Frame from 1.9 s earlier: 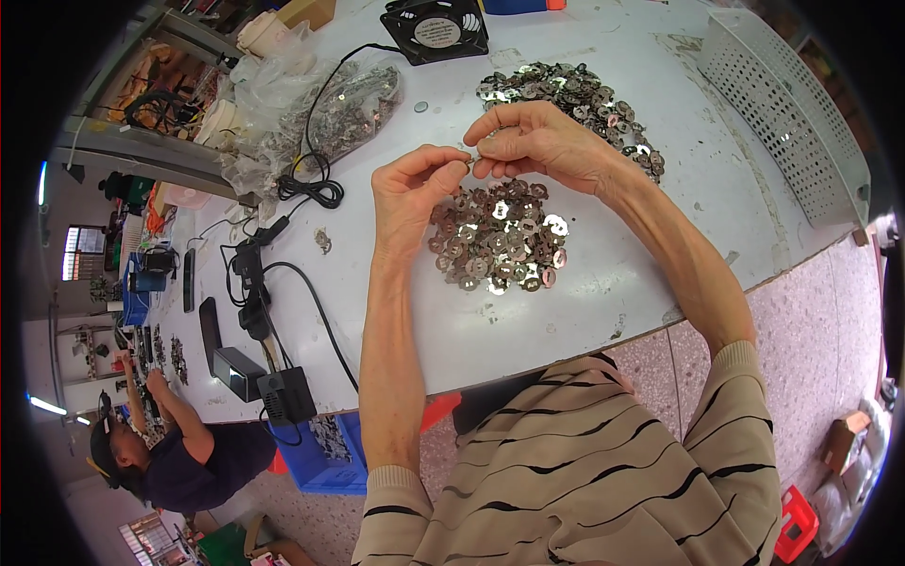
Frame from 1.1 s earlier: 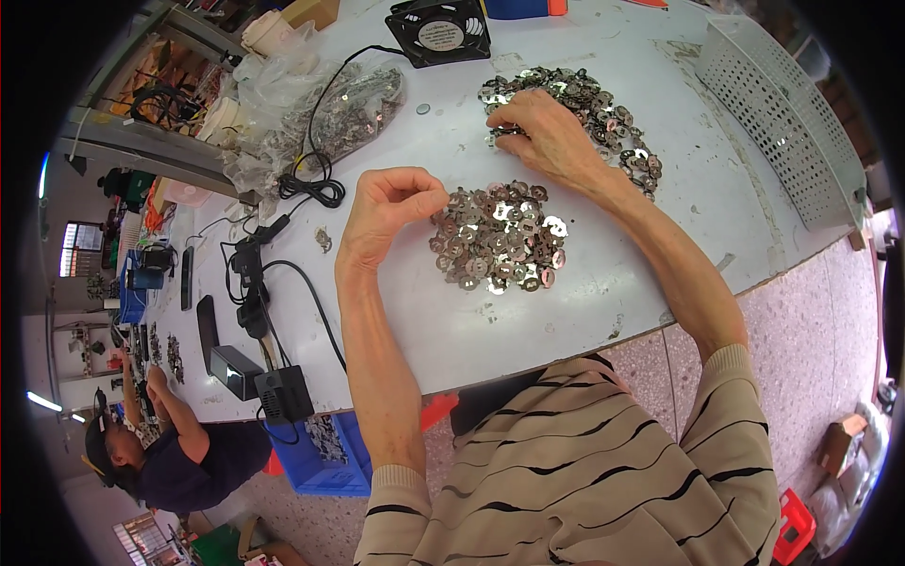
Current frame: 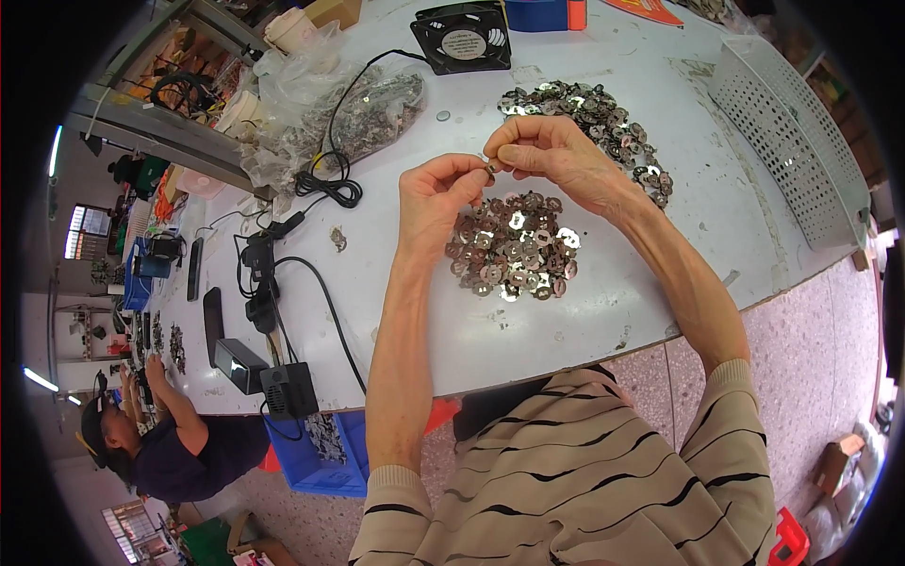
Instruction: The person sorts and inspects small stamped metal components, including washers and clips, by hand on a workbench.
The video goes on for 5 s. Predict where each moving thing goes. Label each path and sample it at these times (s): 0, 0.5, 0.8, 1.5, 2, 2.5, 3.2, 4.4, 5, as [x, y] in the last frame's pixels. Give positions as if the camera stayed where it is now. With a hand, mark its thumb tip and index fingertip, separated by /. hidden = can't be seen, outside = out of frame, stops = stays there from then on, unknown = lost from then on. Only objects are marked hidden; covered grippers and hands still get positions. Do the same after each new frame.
small stamped metal washer: [492, 166] [501, 167] [499, 170] [484, 230] hidden hidden hidden hidden hidden
small stamped metal washer: hidden hidden hidden hidden [532, 160] [514, 148] [494, 170] [487, 173] [485, 173]
left hand: [487, 174]/[490, 167] [488, 173]/[493, 170] [488, 173]/[492, 169] [480, 227]/[481, 219] [486, 222]/[489, 214] [489, 199]/[488, 185] [489, 176]/[488, 167] [470, 169]/[478, 166] [463, 172]/[472, 165]
right hand: [501, 158]/[494, 161] [507, 158]/[502, 156] [506, 160]/[499, 158] [540, 165]/[541, 153] [545, 164]/[544, 156] [526, 166]/[525, 158] [505, 180]/[505, 172] [504, 149]/[505, 155] [502, 178]/[500, 159]

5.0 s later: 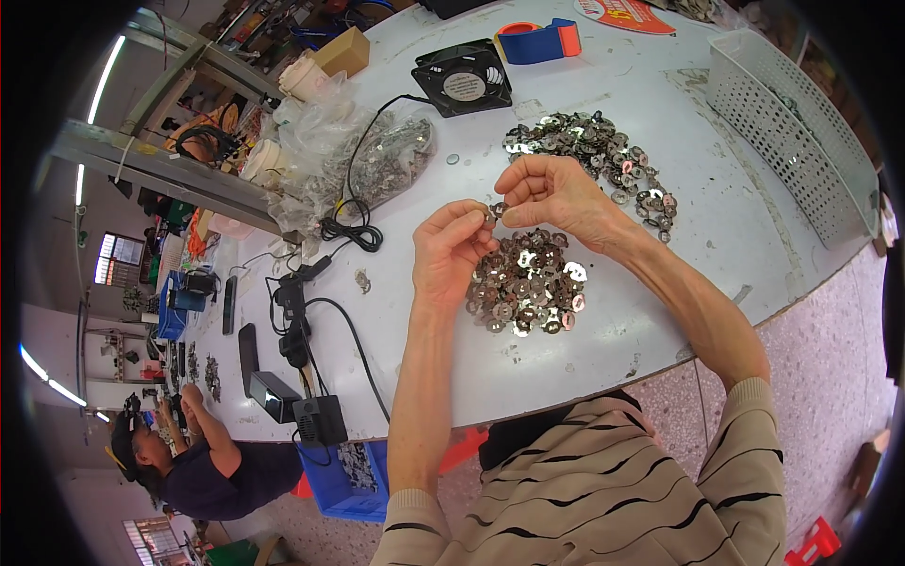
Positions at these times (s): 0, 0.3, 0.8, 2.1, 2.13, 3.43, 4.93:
left hand: [472, 215]/[481, 208] [485, 218]/[490, 204] [505, 228]/[498, 211] [480, 249]/[486, 241] [477, 244]/[482, 237] [482, 221]/[480, 217] [502, 201]/[501, 193]
right hand: [508, 219]/[505, 200] [510, 223]/[503, 206] [514, 226]/[512, 211] [550, 206]/[542, 198] [550, 208]/[542, 200] [554, 198]/[551, 191] [530, 179]/[526, 175]

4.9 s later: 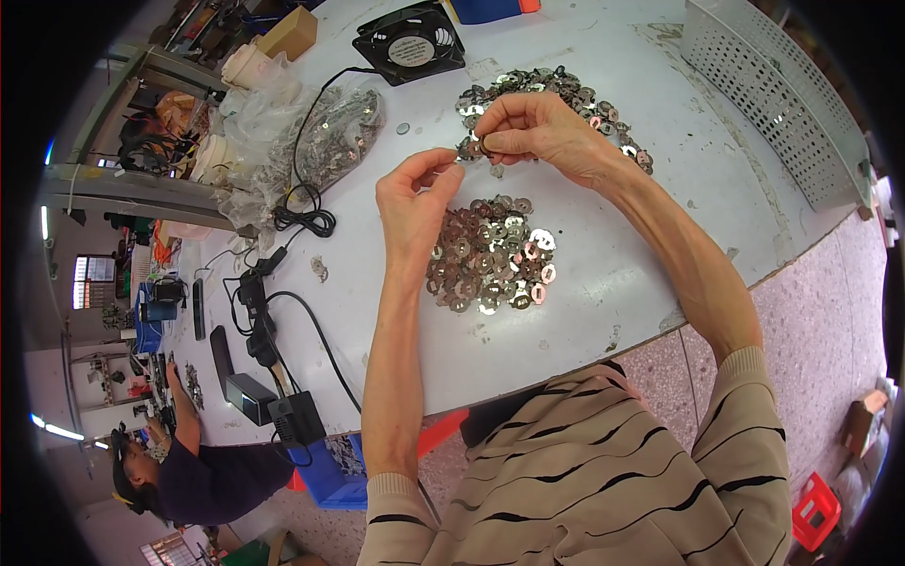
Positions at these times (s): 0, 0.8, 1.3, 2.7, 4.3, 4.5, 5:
small stamped metal washer: [482, 146] [468, 159] [430, 169] hidden hidden hidden hidden
small stamped metal washer: hidden hidden hidden [472, 178] [453, 174] stops
left hand: [457, 169]/[456, 160] [455, 171]/[450, 163] [420, 175]/[424, 172] [466, 188]/[463, 175] [449, 185]/[448, 172] [444, 183]/[449, 171] [441, 181]/[445, 169]
right hand: [485, 143]/[481, 139] [481, 146]/[472, 145] [507, 147]/[505, 139] [481, 166]/[470, 162] [479, 161]/[463, 156] [479, 160]/[462, 154] [468, 162]/[462, 154]

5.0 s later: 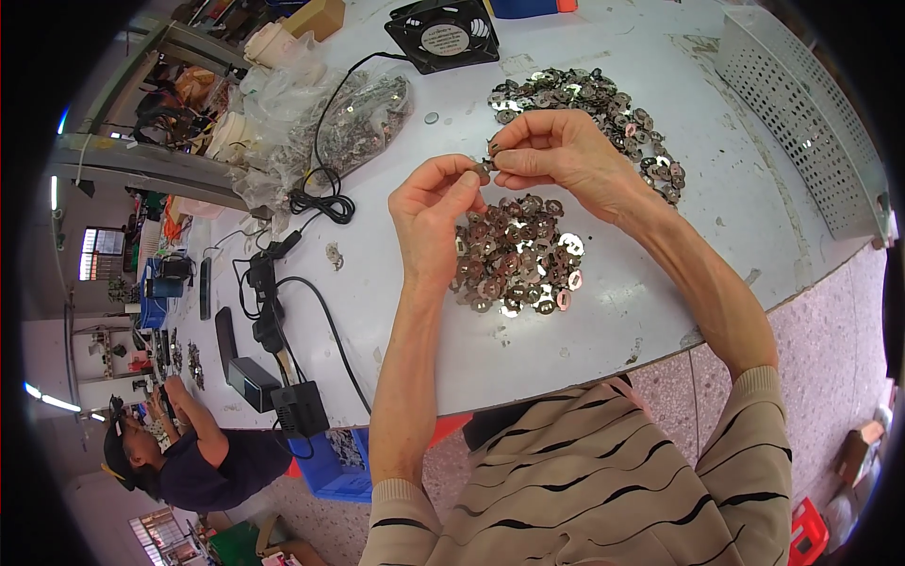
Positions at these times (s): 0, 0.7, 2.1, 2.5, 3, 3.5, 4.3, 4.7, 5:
left hand: [471, 175]/[475, 163] [473, 176]/[479, 166] [481, 180]/[487, 176] [459, 177]/[474, 169] [474, 175]/[481, 168] [477, 176]/[483, 167] [486, 180]/[490, 176] [491, 180]/[485, 166] [466, 179]/[471, 163]

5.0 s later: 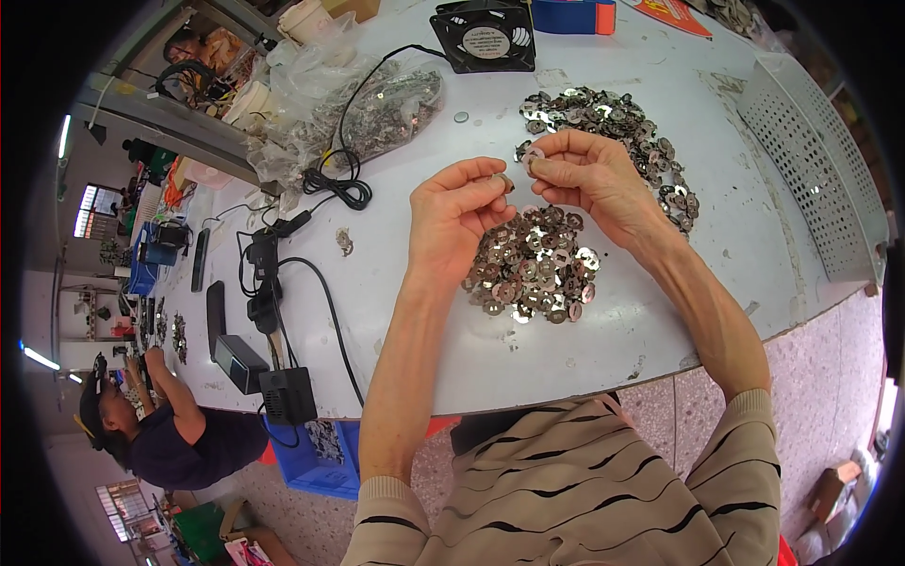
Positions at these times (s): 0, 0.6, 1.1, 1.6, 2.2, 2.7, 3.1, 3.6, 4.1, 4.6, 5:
small stamped metal washer: [532, 163] [526, 174] [512, 184] [503, 222] hidden hidden hidden hidden hidden hidden hidden
small stamped metal washer: hidden hidden hidden [528, 170] [515, 185] [505, 197] hidden hidden hidden hidden hidden
small stamped metal washer: hidden hidden hidden hidden hidden [554, 180] [551, 178] [543, 169] [530, 181] [520, 185] hidden
left hand: [494, 180]/[500, 166] [521, 200]/[513, 196] [494, 175]/[503, 177] [497, 208]/[502, 220] [511, 188]/[512, 191] [499, 192]/[503, 201] [497, 224]/[492, 222] [506, 200]/[502, 181] [528, 194]/[524, 182] [511, 189]/[512, 179] [501, 232]/[499, 230]
right hand: [539, 162]/[534, 154] [531, 175]/[530, 167] [525, 170]/[523, 171] [530, 167]/[525, 169] [528, 184]/[522, 181] [561, 162]/[555, 151] [563, 179]/[557, 163] [548, 168]/[538, 167] [538, 180]/[530, 177] [543, 196]/[523, 172] [556, 159]/[550, 148]

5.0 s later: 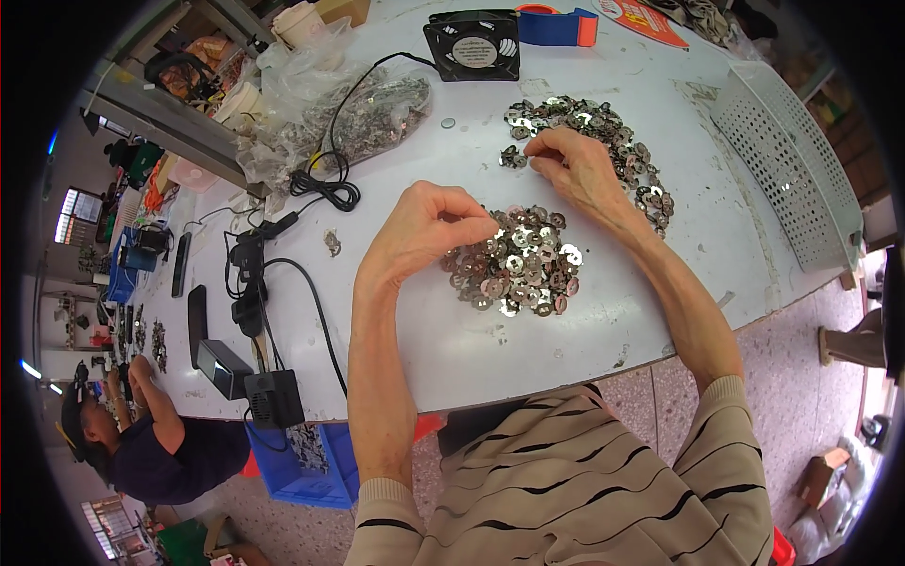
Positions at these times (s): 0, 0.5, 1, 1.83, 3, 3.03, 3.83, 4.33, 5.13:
small stamped metal washer: hidden [525, 162] [516, 172] [502, 177] hidden hidden hidden hidden hidden
small stamped metal washer: hidden hidden hidden hidden [524, 182] [522, 182] [511, 181] [506, 196] [490, 227]
left hand: [489, 230]/[486, 230] [479, 189]/[476, 188] [499, 196]/[500, 180] [497, 185]/[497, 177] [496, 203]/[502, 182] [498, 203]/[505, 181] [503, 187]/[505, 185] [500, 183]/[503, 191] [491, 214]/[486, 214]
right hand: [539, 163]/[533, 153] [535, 157]/[531, 152] [527, 163]/[518, 160] [519, 191]/[508, 167] [530, 180]/[523, 178] [528, 181]/[521, 178] [516, 186]/[512, 180] [518, 189]/[508, 180] [537, 167]/[529, 160]

